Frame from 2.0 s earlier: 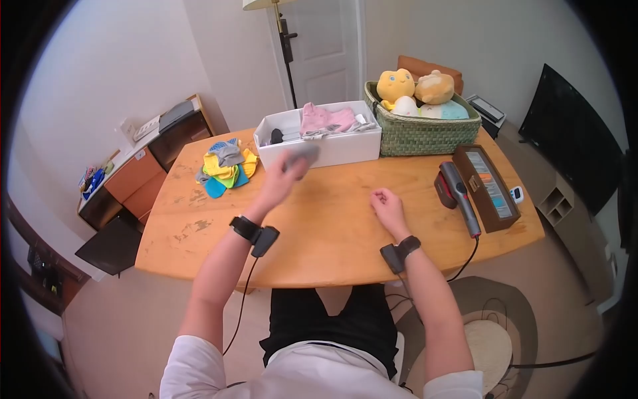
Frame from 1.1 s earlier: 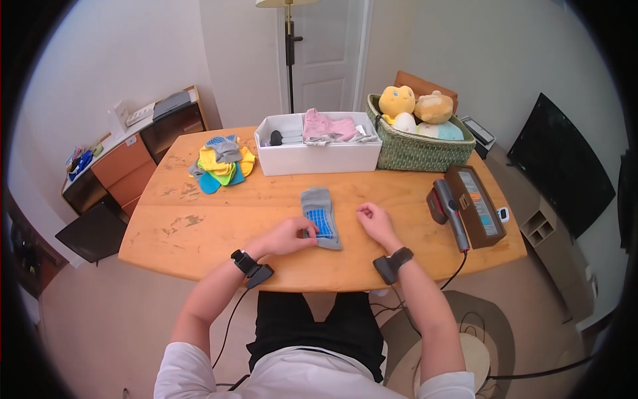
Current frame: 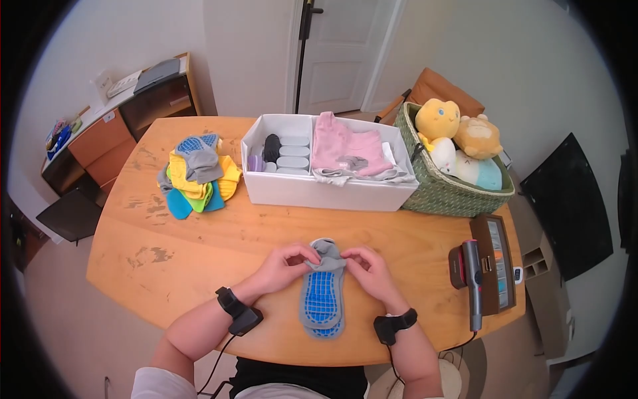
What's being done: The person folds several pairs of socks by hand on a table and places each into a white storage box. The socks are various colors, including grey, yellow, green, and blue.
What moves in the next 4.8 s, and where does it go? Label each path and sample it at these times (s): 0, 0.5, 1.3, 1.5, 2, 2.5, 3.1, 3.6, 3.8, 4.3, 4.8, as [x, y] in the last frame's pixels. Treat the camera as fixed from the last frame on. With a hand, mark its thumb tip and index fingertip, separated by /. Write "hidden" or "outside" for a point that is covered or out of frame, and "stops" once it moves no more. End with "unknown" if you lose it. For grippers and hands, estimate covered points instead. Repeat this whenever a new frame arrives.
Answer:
grey sock with blue grip sole: [322, 287] [325, 292] [324, 302] [321, 291] [301, 273] [280, 295] [282, 305] stops
grey sock with blue grip sole: [325, 331] [326, 328] [322, 332] [329, 330] [326, 299] [343, 285] [341, 301] [342, 300] [345, 299] [337, 308] [343, 305]
left hand: [312, 266]/[315, 263] [319, 278]/[322, 268] [312, 286]/[316, 273] [302, 264]/[301, 250] [275, 227]/[270, 217] [304, 309]/[292, 306] [306, 267]/[310, 258] [299, 256]/[308, 256] [295, 257]/[304, 264] [313, 276]/[315, 278] [315, 277]/[323, 270]
right hand: [345, 262]/[343, 256] [336, 284]/[336, 265] [338, 286]/[335, 276] [338, 292]/[333, 279] [335, 285]/[334, 274] [354, 269]/[352, 258] [352, 300]/[322, 271] [356, 297]/[327, 271] [359, 294]/[333, 275] [352, 302]/[321, 292] [354, 299]/[328, 290]

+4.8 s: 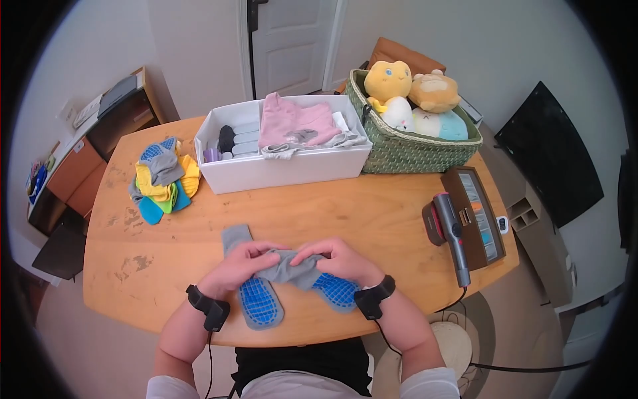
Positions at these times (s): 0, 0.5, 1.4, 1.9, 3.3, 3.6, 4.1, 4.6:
grey sock with blue grip sole: [253, 286] [253, 286] [253, 286] [255, 276] [271, 249] stops
grey sock with blue grip sole: [313, 276] [304, 272] [325, 248] stops
left hand: [278, 251]/[285, 244] [256, 227]/[256, 235] [217, 206]/[219, 223] [247, 232]/[243, 229] [256, 245]/[242, 216] [255, 250]/[239, 221] [255, 250]/[242, 221] [256, 249]/[244, 225]
right hand: [323, 269]/[294, 263] [320, 267]/[288, 258] [329, 236]/[312, 217] [331, 223]/[331, 209] [370, 249]/[368, 241] stops

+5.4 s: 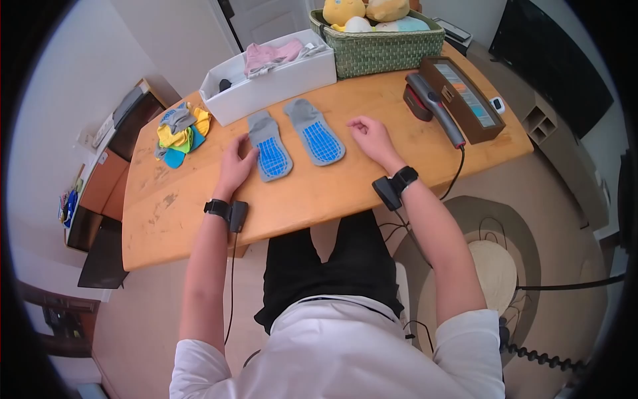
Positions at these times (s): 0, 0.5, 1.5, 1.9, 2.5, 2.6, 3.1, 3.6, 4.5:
grey sock with blue grip sole: [269, 148] [266, 142] [256, 122] [248, 117] [241, 100] [241, 100] [241, 100] [230, 95] [250, 88]
grey sock with blue grip sole: [315, 133] [315, 133] [312, 136] [311, 134] [304, 137] [306, 138] [290, 142] [274, 152] [277, 154]
left hand: [256, 150]/[246, 136] [268, 148]/[267, 141] [276, 146]/[282, 144] [274, 143]/[280, 140] [271, 127]/[275, 122] [271, 124]/[274, 116] [263, 128]/[268, 126] [255, 130]/[258, 128] [267, 134]/[263, 127]
right hand: [352, 128]/[349, 125] [327, 126]/[323, 121] [304, 107]/[309, 103] [300, 107]/[301, 100] [294, 112]/[292, 105] [293, 114]/[292, 109] [284, 127]/[287, 116] [282, 158]/[282, 148] [293, 156]/[287, 153]

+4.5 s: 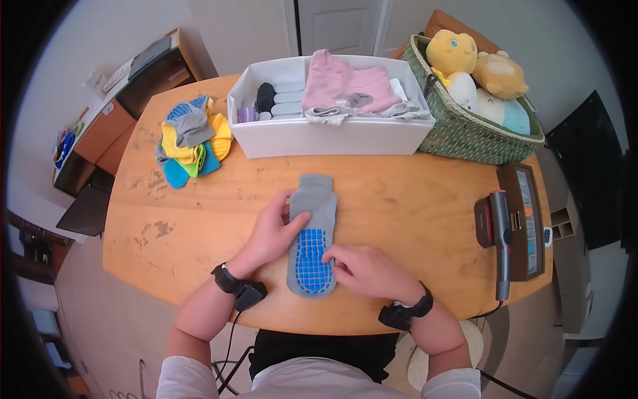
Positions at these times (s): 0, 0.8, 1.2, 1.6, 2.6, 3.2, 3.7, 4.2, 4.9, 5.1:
grey sock with blue grip sole: [316, 183] [311, 179] [319, 169] [310, 155] [312, 200] [302, 179] [300, 175] [300, 176] [301, 182] [300, 198]
grey sock with blue grip sole: [313, 237] [313, 228] [315, 225] [312, 222] [314, 231] [313, 224] [312, 223] [313, 223] [314, 232] [316, 251]
left hand: [309, 215]/[305, 194] [300, 209]/[289, 181] [303, 209]/[294, 184] [300, 206]/[297, 184] [306, 253]/[304, 236] [306, 278]/[302, 269] [307, 277]/[303, 269] unknown
right hand: [337, 269]/[331, 260] [322, 282]/[322, 274] [323, 280]/[323, 272] [321, 279]/[323, 272] [321, 278]/[324, 269] [321, 271]/[324, 263] [322, 274]/[327, 268] [322, 274]/[325, 266] [331, 247]/[331, 235] [334, 239]/[336, 210]

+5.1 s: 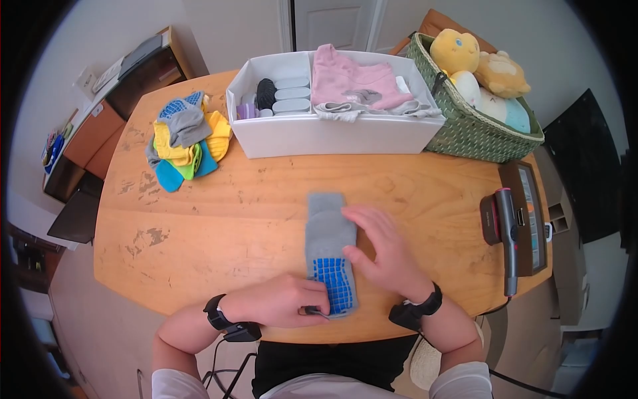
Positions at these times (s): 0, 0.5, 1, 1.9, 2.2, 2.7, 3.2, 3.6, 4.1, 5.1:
grey sock with blue grip sole: [325, 201] [343, 186] [341, 182] [334, 168] [335, 168] [334, 169] [333, 170] [333, 169] [327, 176] [324, 178]
grey sock with blue grip sole: [331, 257] [340, 240] [339, 234] [334, 220] [334, 219] [334, 220] [333, 221] [333, 221] [328, 226] [327, 228]
left hand: [325, 320]/[321, 313] [331, 304]/[326, 297] [329, 292]/[324, 284] [318, 278]/[323, 264] [316, 277]/[318, 267] [322, 280]/[320, 273] [321, 273]/[320, 267] [320, 279]/[321, 270] [320, 276]/[318, 269] [318, 279]/[315, 269]
right hand: [349, 244]/[351, 212] [344, 229]/[355, 191] [350, 230]/[360, 196] [349, 272]/[349, 263] [347, 270]/[349, 259] [346, 274]/[352, 268] [343, 267]/[351, 263] [343, 269]/[353, 263] [342, 276]/[350, 269] [339, 274]/[341, 263]

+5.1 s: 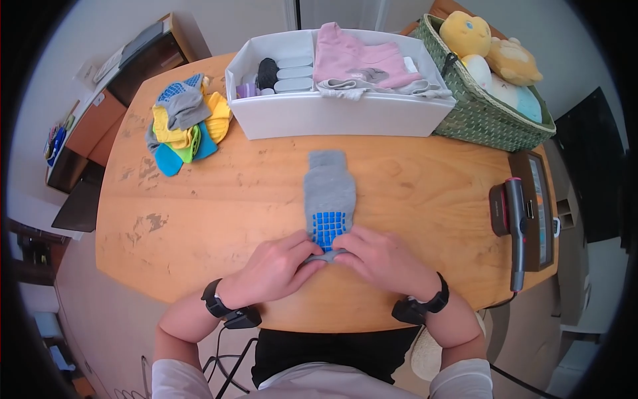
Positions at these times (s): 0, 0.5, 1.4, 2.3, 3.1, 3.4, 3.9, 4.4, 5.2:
grey sock with blue grip sole: [327, 160] [334, 163] [325, 180] [322, 205] [328, 243] [327, 256] [329, 279] [336, 293] [330, 276]
grey sock with blue grip sole: [329, 212] [333, 215] [329, 223] [326, 237] [328, 251] [327, 259] [329, 279] [336, 293] [330, 276]
left hand: [319, 266]/[315, 255] [323, 267]/[321, 252] [317, 265]/[319, 250] [317, 269]/[314, 250] [323, 271]/[321, 245] [316, 255]/[314, 237] [318, 265]/[319, 261] [314, 280]/[317, 274] [312, 252]/[316, 251]
right hand: [341, 261]/[343, 249] [345, 264]/[349, 253] [342, 263]/[345, 249] [342, 264]/[341, 249] [339, 271]/[338, 247] [343, 271]/[339, 250] [341, 287]/[338, 266] [347, 309]/[345, 283] [340, 291]/[337, 267]

